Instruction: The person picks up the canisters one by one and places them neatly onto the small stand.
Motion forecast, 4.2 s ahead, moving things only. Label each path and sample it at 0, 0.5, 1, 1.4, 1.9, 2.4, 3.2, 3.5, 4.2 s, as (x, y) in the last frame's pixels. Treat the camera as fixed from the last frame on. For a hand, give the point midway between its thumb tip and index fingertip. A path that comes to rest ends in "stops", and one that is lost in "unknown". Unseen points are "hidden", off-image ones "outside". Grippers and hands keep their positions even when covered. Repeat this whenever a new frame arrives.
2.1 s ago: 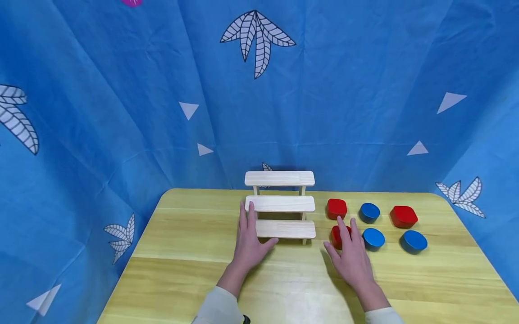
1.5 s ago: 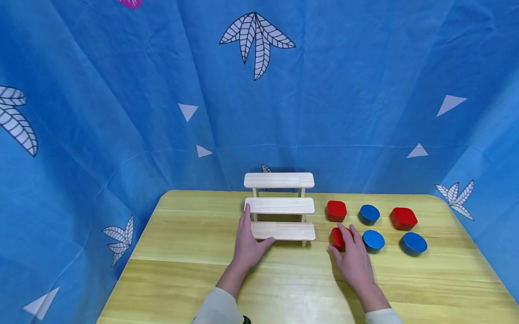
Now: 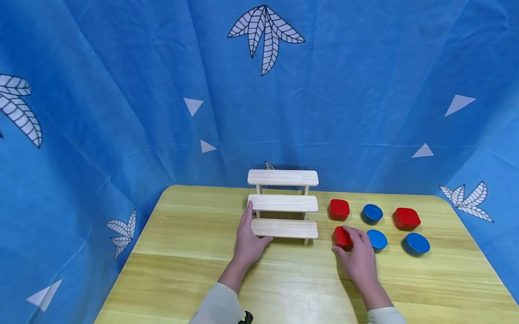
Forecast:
red square canister: (344, 238) (344, 237) (343, 233) (342, 230) (340, 228) (337, 225) (333, 219) (333, 219) (329, 216)
right hand: (340, 235) (339, 233) (339, 231) (338, 229) (336, 226) (333, 223) (330, 219) (329, 218) (325, 215)

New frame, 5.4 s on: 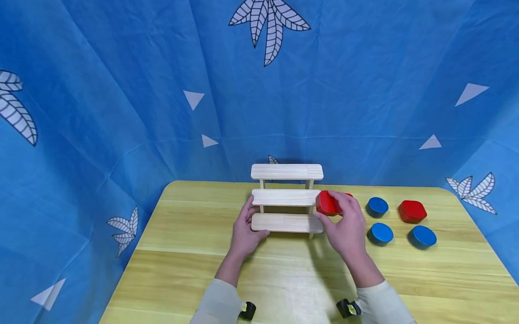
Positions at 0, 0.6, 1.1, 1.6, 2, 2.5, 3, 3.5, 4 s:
red square canister: (328, 203) (322, 199) (319, 199) (315, 197) (311, 195) (304, 192) (298, 191) (291, 188) (287, 185)
right hand: (323, 203) (318, 199) (315, 198) (311, 196) (307, 195) (299, 191) (293, 191) (286, 188) (282, 184)

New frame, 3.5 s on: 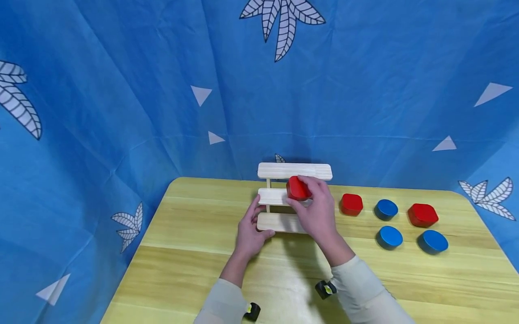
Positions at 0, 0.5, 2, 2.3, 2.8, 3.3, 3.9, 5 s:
red square canister: (298, 188) (295, 185) (286, 173) (284, 171) (281, 171) (279, 168) (278, 165) (277, 163)
right hand: (294, 188) (290, 184) (281, 173) (279, 172) (277, 170) (275, 167) (274, 164) (273, 163)

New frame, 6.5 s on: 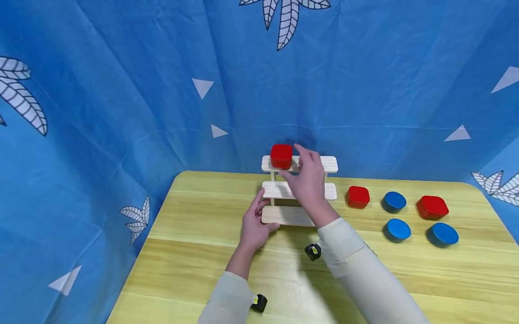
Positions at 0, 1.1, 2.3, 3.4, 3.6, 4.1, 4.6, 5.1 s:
right hand: (289, 158) (303, 159) (322, 164) (335, 170) (337, 172) (344, 176) (350, 179) (357, 182)

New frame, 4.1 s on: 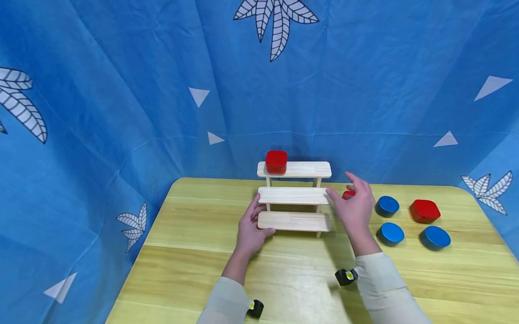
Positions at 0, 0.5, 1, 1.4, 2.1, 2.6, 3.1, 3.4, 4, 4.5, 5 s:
right hand: (338, 180) (343, 183) (350, 187) (352, 191) (352, 196) (351, 197) (349, 199) (349, 199) (351, 199) (351, 198) (351, 194)

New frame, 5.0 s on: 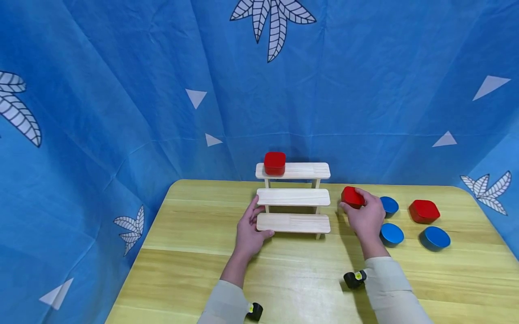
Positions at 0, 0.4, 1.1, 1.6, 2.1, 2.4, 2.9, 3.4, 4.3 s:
red square canister: (352, 197) (352, 194) (351, 186) (350, 183) (348, 178) (346, 177) (344, 174) (339, 171) (330, 168)
right hand: (350, 194) (350, 190) (350, 183) (349, 179) (346, 176) (345, 174) (342, 172) (338, 170) (328, 166)

